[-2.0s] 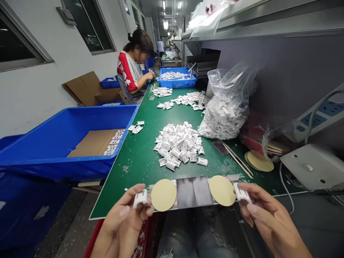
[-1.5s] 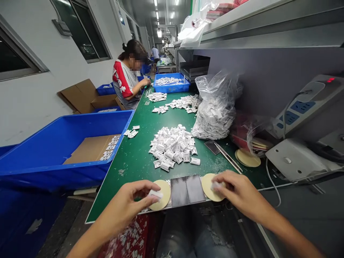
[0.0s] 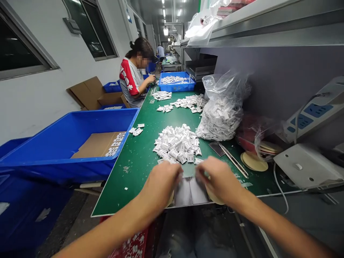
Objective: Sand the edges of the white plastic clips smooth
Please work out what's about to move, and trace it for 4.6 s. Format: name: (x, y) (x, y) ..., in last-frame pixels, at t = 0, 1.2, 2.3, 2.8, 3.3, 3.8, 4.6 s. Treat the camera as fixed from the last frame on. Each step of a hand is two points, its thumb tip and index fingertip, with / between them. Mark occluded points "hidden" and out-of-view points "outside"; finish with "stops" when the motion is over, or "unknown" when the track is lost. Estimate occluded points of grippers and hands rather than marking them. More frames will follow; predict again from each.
white plastic clip: hidden (144, 140) (218, 190) (217, 190) (213, 183) (216, 202) (215, 196)
white plastic clip: hidden hidden (146, 157) (160, 194) (162, 190) (163, 203) (163, 200)
left hand: (179, 183)/(181, 184) (147, 138)/(144, 136) (147, 155)/(150, 155) (157, 202)/(160, 199) (155, 196)/(159, 194) (160, 197)/(163, 195) (161, 195)/(164, 192)
right hand: (201, 176)/(197, 178) (178, 190)/(170, 186) (218, 189)/(214, 182) (225, 194)/(219, 193) (219, 185)/(215, 186) (220, 189)/(215, 189) (218, 187)/(213, 186)

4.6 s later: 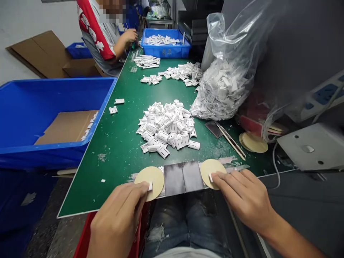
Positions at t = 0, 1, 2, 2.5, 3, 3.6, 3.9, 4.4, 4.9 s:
white plastic clip: (211, 178) (213, 177) (207, 156) (207, 160) (187, 169) (188, 172) (188, 174) (188, 174) (209, 176)
white plastic clip: (150, 186) (152, 183) (154, 163) (153, 169) (179, 168) (167, 203) (179, 172) (179, 174) (146, 182)
left hand: (148, 181)/(151, 177) (144, 189)/(149, 182) (147, 181)/(150, 180) (144, 185)/(146, 186) (172, 171)/(176, 175) (163, 203)/(175, 200) (170, 173)/(176, 174) (173, 173)/(177, 178) (143, 183)/(146, 180)
right hand: (215, 168)/(209, 167) (222, 176)/(214, 171) (214, 161)/(212, 164) (214, 163)/(215, 169) (193, 168)/(193, 177) (207, 189)/(192, 179) (194, 174)/(189, 174) (195, 169)/(188, 167) (217, 168)/(211, 168)

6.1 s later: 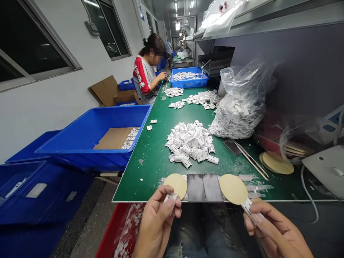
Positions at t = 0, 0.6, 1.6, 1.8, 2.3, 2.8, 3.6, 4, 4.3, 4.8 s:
white plastic clip: (248, 208) (240, 168) (239, 171) (212, 187) (211, 184) (210, 182) hidden hidden hidden hidden
white plastic clip: (170, 200) (171, 168) (168, 173) (199, 185) (197, 183) (195, 181) hidden hidden hidden hidden
white plastic clip: (149, 128) (149, 128) (149, 128) (149, 128) (149, 128) (149, 128) (151, 128) (181, 145) (238, 175) (242, 184)
white plastic clip: (154, 121) (154, 121) (154, 121) (154, 121) (154, 121) (154, 121) (154, 121) (154, 121) (157, 132) (165, 154)
left hand: (172, 196)/(170, 188) (176, 178)/(174, 175) (175, 175)/(172, 173) (202, 194)/(198, 184) (204, 206)/(200, 211) (199, 185)/(196, 177) (159, 124)/(157, 122) (201, 156)/(199, 160) (168, 116)/(167, 113) (166, 153)/(165, 152)
right hand: (254, 213)/(248, 210) (237, 172)/(231, 172) (236, 170)/(232, 172) (213, 183)/(210, 184) (214, 206)/(211, 212) (211, 176)/(207, 177) (203, 171)/(196, 158) (205, 170)/(198, 153) (224, 170)/(216, 171) (243, 191)/(237, 182)

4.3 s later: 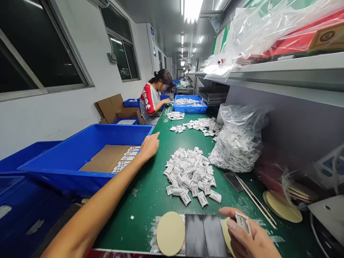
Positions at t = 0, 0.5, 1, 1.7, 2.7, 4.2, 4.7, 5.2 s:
white plastic clip: (243, 224) (249, 235) (237, 240) (232, 220) outside (232, 237) (233, 231) (229, 216)
white plastic clip: (156, 157) (162, 185) (169, 235) (174, 215) outside (172, 225) (174, 222) (177, 212)
left hand: (169, 142)/(168, 139) (165, 186)/(163, 183) (169, 232)/(171, 231) (172, 234)/(171, 235) outside (169, 230)/(172, 228) (171, 231)/(173, 232) (172, 232)/(173, 236)
right hand: (227, 214)/(217, 213) (250, 245)/(242, 230) (243, 241)/(234, 237) (241, 238)/(238, 241) outside (246, 242)/(234, 235) (242, 237)/(238, 236) (241, 235)/(242, 241)

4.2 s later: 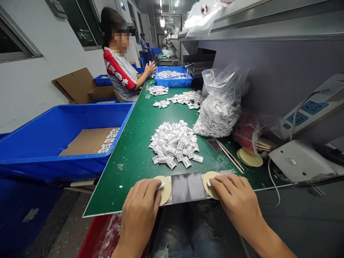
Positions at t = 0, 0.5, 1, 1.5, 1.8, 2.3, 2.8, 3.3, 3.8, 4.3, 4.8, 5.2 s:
white plastic clip: (209, 183) (211, 180) (209, 171) (211, 179) (191, 177) (191, 179) (232, 199) (232, 181) (219, 179) (223, 159) (218, 161) (219, 177)
white plastic clip: (161, 186) (162, 182) (165, 175) (162, 183) (182, 178) (184, 182) (169, 190) (152, 199) (152, 183) (145, 167) (147, 171) (154, 188)
left hand: (157, 189)/(160, 187) (158, 189)/(160, 189) (159, 189)/(161, 192) (157, 191)/(159, 193) (174, 192)/(179, 194) (178, 188)/(182, 192) unknown
right hand: (220, 185)/(211, 182) (218, 182)/(215, 182) (217, 181)/(218, 185) (219, 183)/(219, 189) (204, 187)/(201, 192) (198, 182)/(197, 190) (233, 203)/(227, 193) (233, 182)/(224, 173) (219, 176)/(215, 177) (219, 168)/(217, 170) (221, 167)/(220, 172) (221, 187)/(221, 192)

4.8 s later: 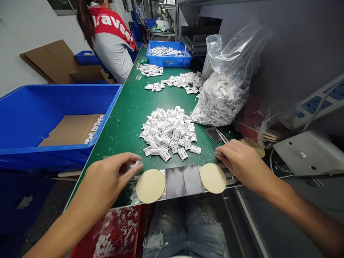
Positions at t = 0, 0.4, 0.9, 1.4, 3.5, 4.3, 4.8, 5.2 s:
white plastic clip: (219, 153) (219, 172) hidden hidden hidden hidden hidden hidden
white plastic clip: (137, 166) (145, 185) (174, 175) (180, 208) hidden hidden hidden hidden
pile of white plastic clips: (169, 133) (169, 133) (169, 133) (169, 133) (169, 133) (161, 127) (157, 125) (158, 120)
left hand: (143, 171)/(140, 167) (151, 196)/(150, 193) (181, 180)/(179, 176) (177, 201)/(178, 203) (96, 209)/(98, 194) (162, 155)/(158, 126) (164, 151)/(169, 127) (160, 139)/(165, 132)
right hand: (222, 160)/(219, 165) (221, 183)/(220, 187) (194, 172)/(191, 175) (192, 201)/(191, 209) outside/(237, 221) (168, 137)/(176, 120) (162, 108)/(165, 102) (230, 142)/(224, 138)

